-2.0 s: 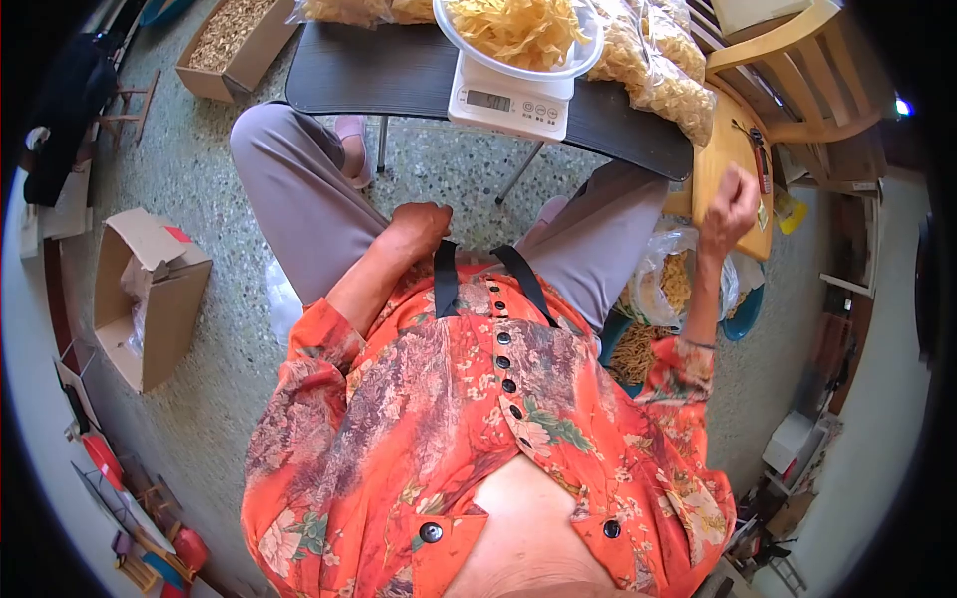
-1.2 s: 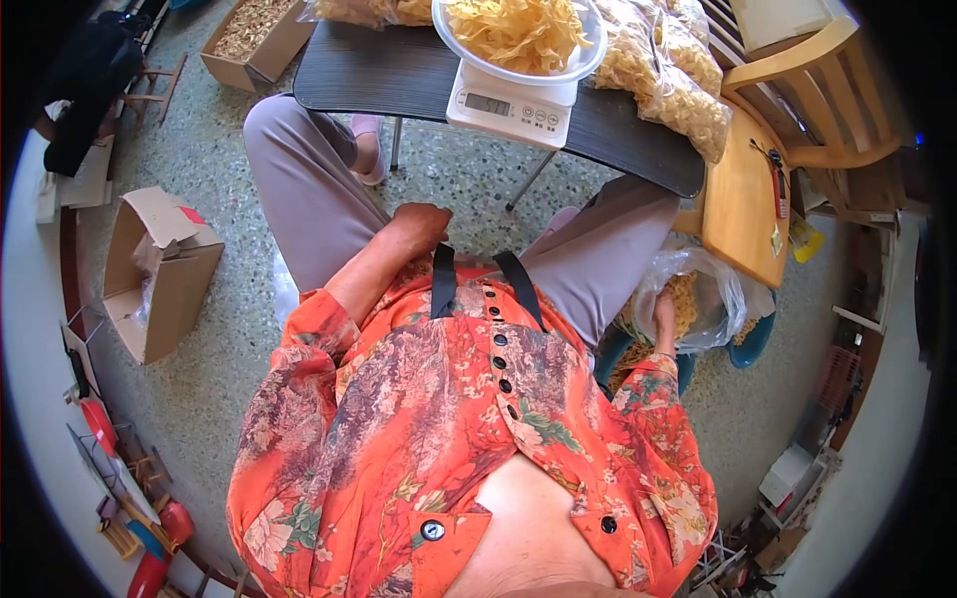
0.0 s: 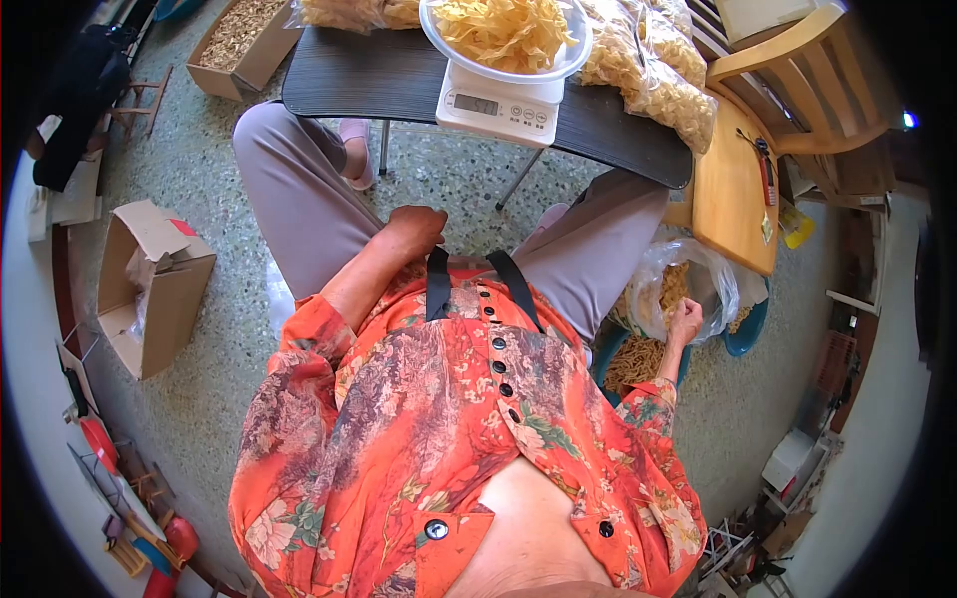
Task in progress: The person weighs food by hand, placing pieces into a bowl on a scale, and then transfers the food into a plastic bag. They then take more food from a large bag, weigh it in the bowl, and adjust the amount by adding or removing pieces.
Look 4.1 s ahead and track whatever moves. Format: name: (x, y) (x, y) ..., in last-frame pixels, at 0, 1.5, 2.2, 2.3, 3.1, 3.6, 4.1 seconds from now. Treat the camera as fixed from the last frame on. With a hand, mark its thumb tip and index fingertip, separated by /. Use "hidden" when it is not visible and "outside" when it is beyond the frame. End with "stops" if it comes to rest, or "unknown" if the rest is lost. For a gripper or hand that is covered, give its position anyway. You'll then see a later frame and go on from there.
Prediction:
right hand: (684, 299)/(686, 301) outside outside (698, 34)/(702, 35) (664, 298)/(687, 284) (678, 298)/(681, 296) (685, 295)/(688, 298)

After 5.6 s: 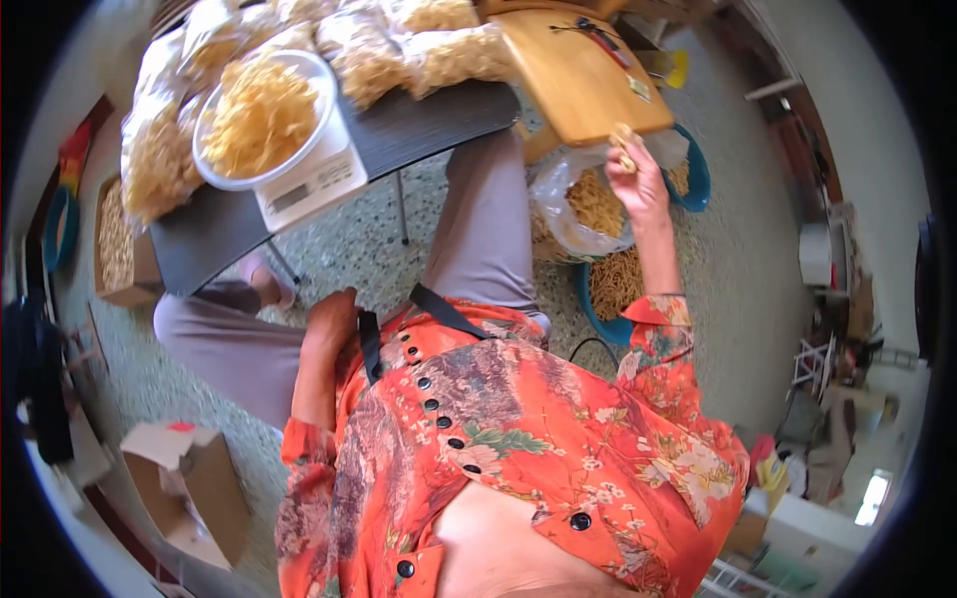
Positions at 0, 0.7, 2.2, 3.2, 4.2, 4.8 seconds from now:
curled dried yellow food pieces: (622, 145) (316, 70) (410, 108) (415, 128) (349, 267) (333, 253)
left hand: (358, 311)/(352, 301) (240, 86)/(235, 59) (271, 76)/(271, 65) (271, 39)/(272, 35) (341, 276)/(336, 266) (301, 262)/(292, 252)
right hand: (629, 142)/(625, 131) (270, 50)/(257, 50) (372, 74)/(365, 82) (400, 98)/(391, 111) (349, 242)/(338, 246) (359, 234)/(343, 255)

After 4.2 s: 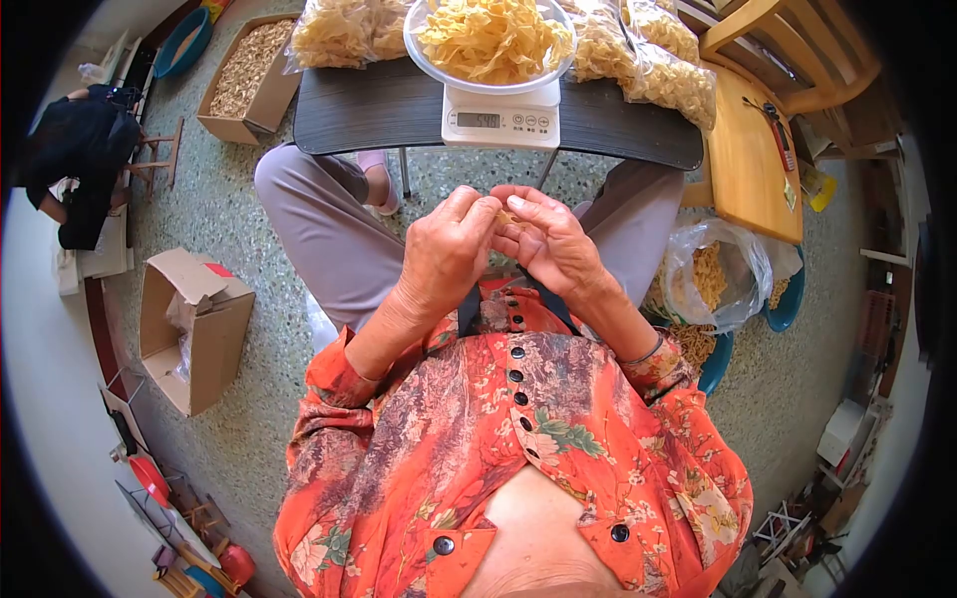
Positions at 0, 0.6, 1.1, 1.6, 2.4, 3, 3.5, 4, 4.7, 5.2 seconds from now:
curled dried yellow food pieces: (504, 220) (498, 199) (485, 47) (514, 58) hidden hidden hidden hidden hidden hidden
handful of dried yellow food strips: hidden hidden hidden hidden hidden hidden hidden hidden (739, 275) (778, 193)
left hand: (493, 224)/(495, 212) (472, 192)/(471, 179) (457, 49)/(449, 33) (499, 60)/(492, 47) (460, 252)/(449, 239) stops
right hand: (516, 197)/(499, 193) (522, 194)/(497, 204) (513, 206)/(497, 216) (520, 206)/(505, 216) (741, 175)/(727, 190) (681, 264)/(689, 262) (673, 269)/(675, 266) (685, 272)/(688, 274) (738, 277)/(740, 282) (780, 198)/(778, 199)

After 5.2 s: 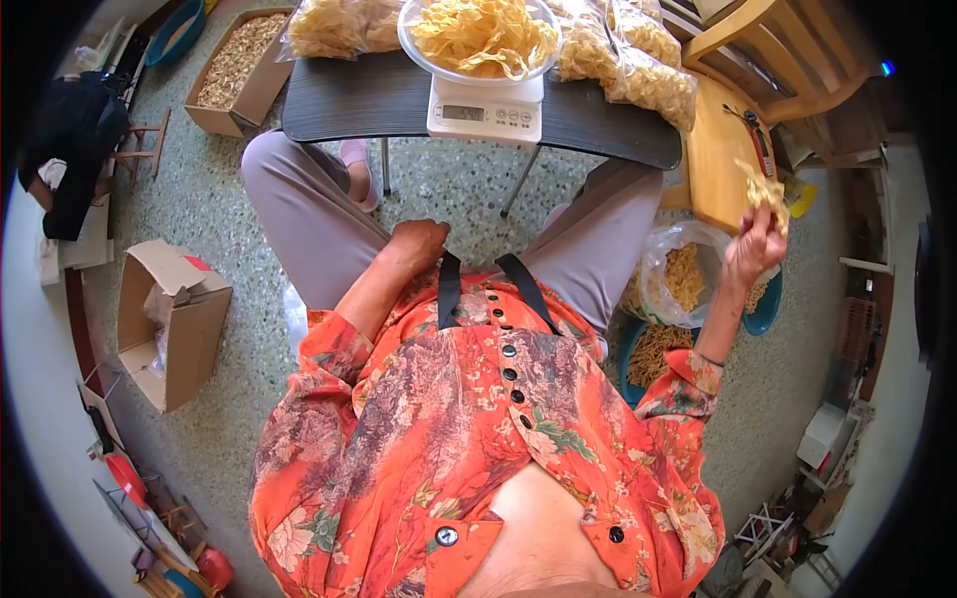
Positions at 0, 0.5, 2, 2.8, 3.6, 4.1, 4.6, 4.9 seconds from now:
handful of dried yellow food strips: (764, 194) outside outside hidden outside (409, 157) (408, 158) (417, 168)
left hand: (438, 249)/(437, 238) (442, 255)/(434, 237) (447, 253)/(440, 237) (368, 40)/(378, 17) outside (393, 111)/(418, 89) (400, 123)/(411, 96) (402, 116)/(422, 115)
right hand: (766, 199)/(764, 200) outside outside outside outside outside outside outside

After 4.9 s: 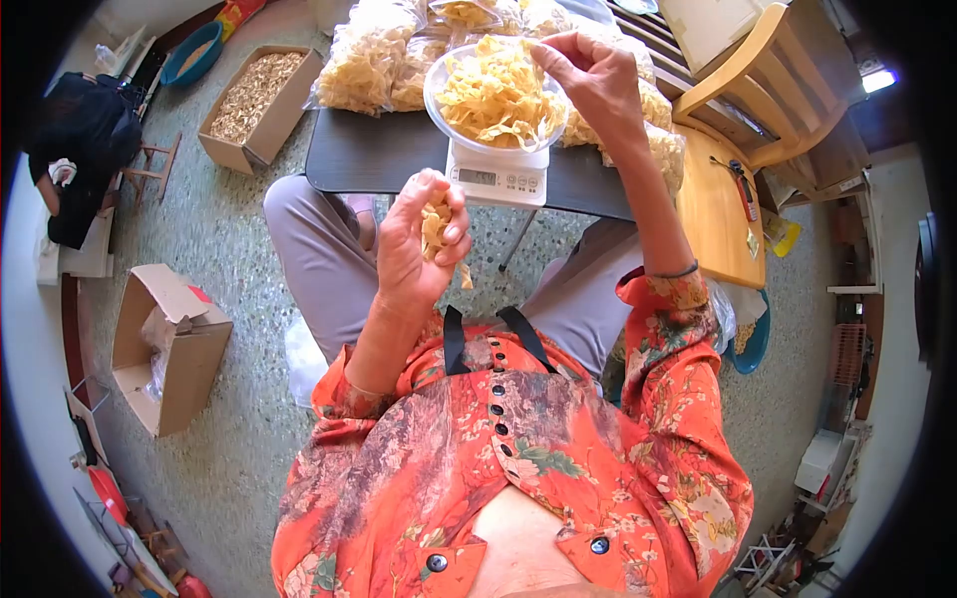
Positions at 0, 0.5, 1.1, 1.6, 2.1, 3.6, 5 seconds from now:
handful of dried yellow food strips: (435, 227) (493, 262) (500, 273) (501, 281) (504, 278) (485, 253) (487, 268)
left hand: (424, 180)/(442, 181) (466, 208)/(510, 226) (504, 237)/(514, 243) (510, 246)/(514, 255) (510, 248)/(516, 253) (498, 236)/(504, 241) (507, 246)/(510, 259)
right hand: (534, 54)/(540, 52) (509, 245)/(518, 235) (543, 150)/(549, 144) (521, 135)/(526, 120) (542, 95)/(546, 89) (547, 178)/(555, 171) (585, 45)/(589, 44)

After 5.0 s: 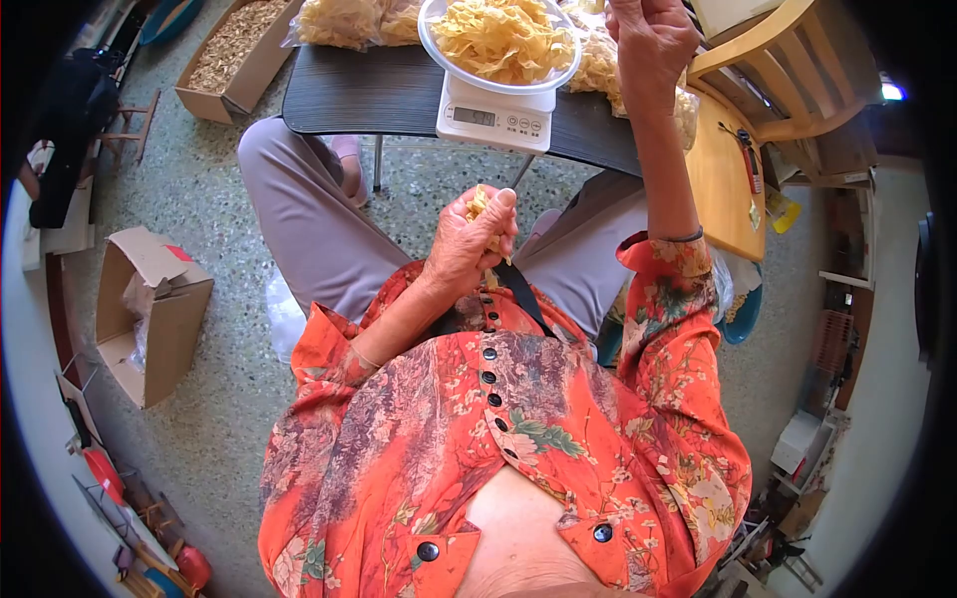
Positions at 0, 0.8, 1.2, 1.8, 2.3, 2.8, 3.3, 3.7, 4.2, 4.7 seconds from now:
small dried yellow food scrap: hidden hidden hidden hidden hidden hidden (554, 61) (484, 189) hidden hidden
left hand: (505, 193)/(507, 208) (479, 173)/(508, 172) (483, 179)/(494, 193) (495, 191)/(502, 206) (499, 192)/(504, 208) (489, 188)/(498, 185) (484, 180)/(493, 192) (462, 167)/(496, 182) (476, 174)/(487, 188) (477, 173)/(486, 186)
right hand: outside (504, 192)/(505, 177) (554, 88)/(564, 83) (492, 27)/outside (529, 8)/outside (571, 7)/outside (566, 77)/(571, 58) (494, 213)/(494, 198) (492, 226)/(492, 209) unknown

